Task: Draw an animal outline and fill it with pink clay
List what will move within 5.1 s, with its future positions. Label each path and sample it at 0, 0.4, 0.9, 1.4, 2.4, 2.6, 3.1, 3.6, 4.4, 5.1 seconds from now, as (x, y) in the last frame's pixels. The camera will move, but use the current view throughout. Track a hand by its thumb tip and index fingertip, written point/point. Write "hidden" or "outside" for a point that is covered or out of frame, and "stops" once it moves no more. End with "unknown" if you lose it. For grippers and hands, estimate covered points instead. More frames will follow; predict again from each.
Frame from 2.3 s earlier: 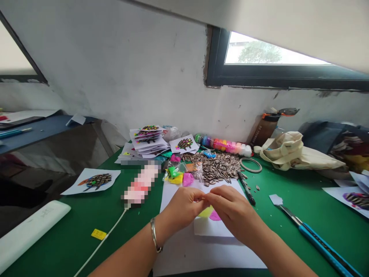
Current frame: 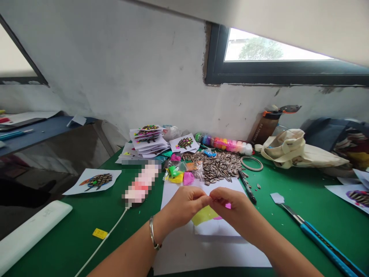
small bag of yellow clay: (204, 214) (205, 213) (205, 202) (200, 196) (188, 175) stops
small piece of yellow clay: hidden hidden hidden (218, 196) (219, 180) (222, 179) hidden hidden hidden hidden
left hand: (212, 198)/(207, 210) (212, 194)/(205, 207) (208, 188)/(200, 200) (201, 179)/(195, 191) (189, 172)/(186, 159) (197, 179)/(197, 171) (199, 181)/(201, 178) (200, 182)/(202, 184) stops
right hand: (211, 200)/(213, 209) (212, 200)/(215, 207) (213, 200)/(214, 203) (217, 198)/(221, 202) (221, 180)/(217, 179) (221, 179)/(221, 184) (213, 187)/(210, 189) (215, 185)/(211, 184) (213, 189)/(212, 194) (213, 188)/(212, 187)

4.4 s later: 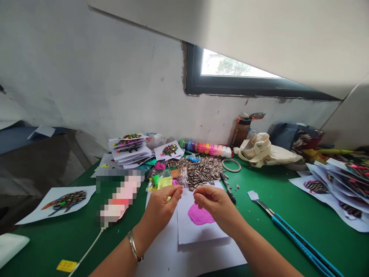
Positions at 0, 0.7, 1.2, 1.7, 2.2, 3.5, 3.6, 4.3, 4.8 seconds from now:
left hand: (182, 190)/(185, 193) (183, 191)/(186, 195) (195, 203)/(198, 206) (193, 203)/(193, 211) (193, 208)/(194, 215) (194, 202)/(192, 210) (194, 202)/(192, 210) (191, 196)/(190, 206) (190, 199)/(189, 206)
right hand: (194, 196)/(194, 201) (193, 195)/(194, 194) (194, 198)/(189, 196) (194, 200)/(190, 205) (194, 202)/(193, 211) (192, 200)/(192, 208) (192, 200)/(192, 209) (192, 199)/(193, 205) (190, 201)/(188, 203)

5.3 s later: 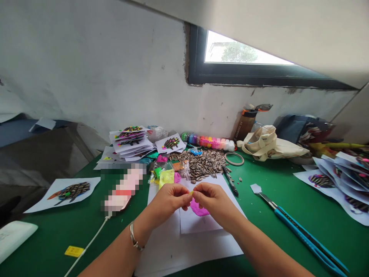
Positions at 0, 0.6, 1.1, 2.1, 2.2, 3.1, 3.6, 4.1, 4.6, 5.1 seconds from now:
small piece of yellow clay: (192, 194) (192, 196) (191, 201) (188, 211) stops
left hand: (195, 196)/(192, 204) (195, 197)/(192, 204) (191, 199)/(188, 207) (183, 206)/(188, 211) (183, 207)/(189, 213) (185, 210)/(182, 220) (185, 211)/(184, 220) (187, 210)/(184, 219) (185, 209)/(183, 219) (186, 212)/(183, 223)
right hand: (194, 194)/(193, 198) (194, 192)/(193, 198) (195, 198)/(196, 205) (194, 206)/(193, 210) (195, 206)/(193, 208) (207, 213)/(194, 208) (198, 216)/(190, 212) (202, 214)/(191, 211) (199, 214)/(190, 208) (203, 212)/(191, 208)

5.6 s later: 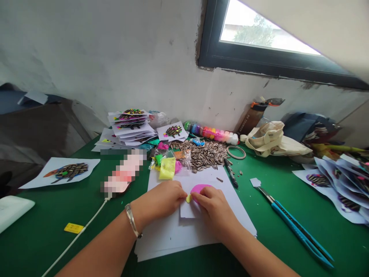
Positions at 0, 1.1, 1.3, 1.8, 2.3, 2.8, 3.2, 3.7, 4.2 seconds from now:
right hand: (199, 200)/(191, 198) (195, 200)/(189, 198) (202, 198)/(190, 195) (200, 205)/(192, 204) (199, 203)/(190, 201) (203, 203)/(192, 200) (202, 204)/(191, 201) (200, 205)/(192, 205) (197, 211)/(188, 209)

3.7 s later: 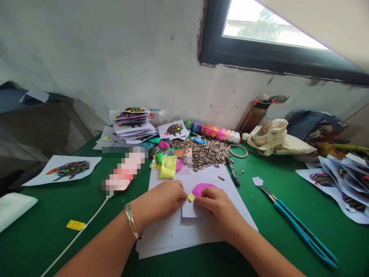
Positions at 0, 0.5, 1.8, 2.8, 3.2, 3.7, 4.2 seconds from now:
right hand: (202, 204)/(193, 204) (199, 210)/(190, 208) (200, 212)/(191, 208) (203, 208)/(191, 200) (204, 205)/(191, 198) (205, 204)/(193, 198) (207, 201)/(194, 198)

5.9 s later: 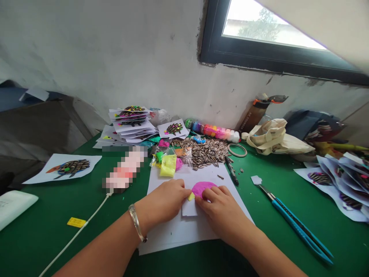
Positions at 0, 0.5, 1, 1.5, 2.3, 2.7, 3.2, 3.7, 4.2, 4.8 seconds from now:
right hand: (204, 205)/(195, 200) (203, 206)/(193, 201) (199, 211)/(190, 205) (200, 211)/(189, 205) (205, 203)/(190, 197) (204, 201)/(189, 195) (202, 200)/(190, 195) (203, 200)/(192, 196) (199, 203)/(189, 198) (199, 203)/(189, 199)

